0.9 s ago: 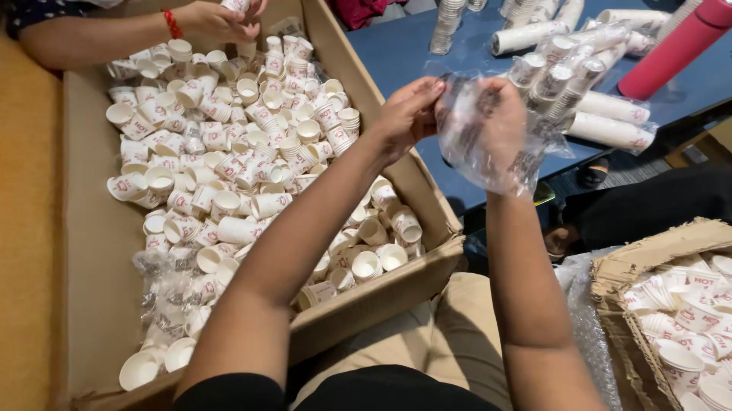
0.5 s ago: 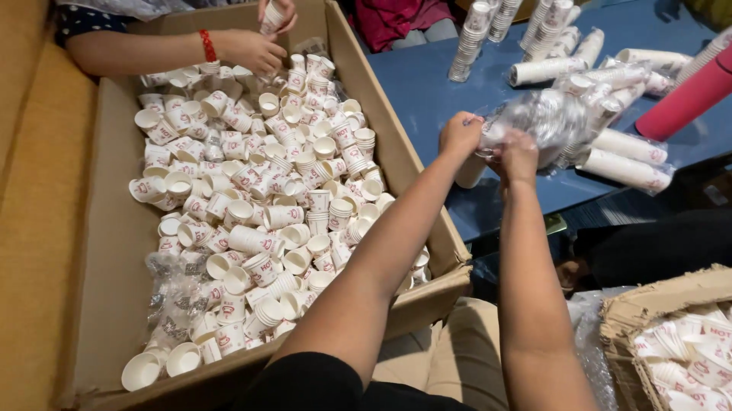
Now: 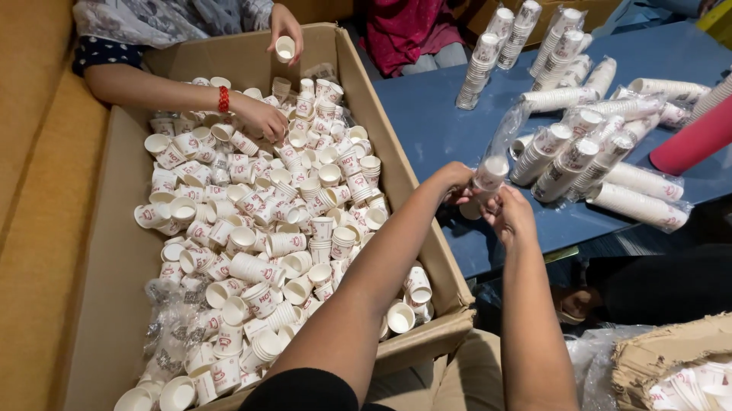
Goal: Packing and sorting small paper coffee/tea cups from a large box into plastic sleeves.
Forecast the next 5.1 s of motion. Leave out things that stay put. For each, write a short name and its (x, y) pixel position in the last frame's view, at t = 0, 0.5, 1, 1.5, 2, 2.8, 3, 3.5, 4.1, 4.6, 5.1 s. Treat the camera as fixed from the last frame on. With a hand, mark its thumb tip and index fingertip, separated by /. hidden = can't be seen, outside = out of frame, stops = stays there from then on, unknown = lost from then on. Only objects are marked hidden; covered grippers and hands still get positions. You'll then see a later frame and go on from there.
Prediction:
clear plastic sleeve: (499, 154) (491, 181) (495, 190) (501, 193) (485, 214) (490, 239) (485, 229) (495, 212) (492, 223) (510, 166) (483, 167)
stack of white paper cups: (484, 186) (484, 192) (490, 195) (499, 194) (486, 212) (492, 235) (487, 227) (497, 211) (492, 221) (510, 166) (483, 167)
left hand: (478, 178)/(479, 186) (472, 191)/(472, 200) (480, 189)/(478, 199) (490, 171)/(481, 173) (495, 175)/(487, 178) (504, 188)/(496, 180) (509, 179)/(501, 177) (510, 216)/(526, 171) (485, 170)/(491, 181) (343, 220)/(342, 206) (234, 291)/(224, 276)
right hand: (502, 185)/(494, 186) (492, 200)/(488, 201) (493, 201)/(489, 202) (510, 194)/(510, 189) (521, 187)/(514, 185) (503, 199)/(499, 189) (523, 177)/(521, 174) (545, 155)/(551, 156) (497, 205)/(512, 168) (469, 192)/(500, 174) (473, 182)/(490, 174)

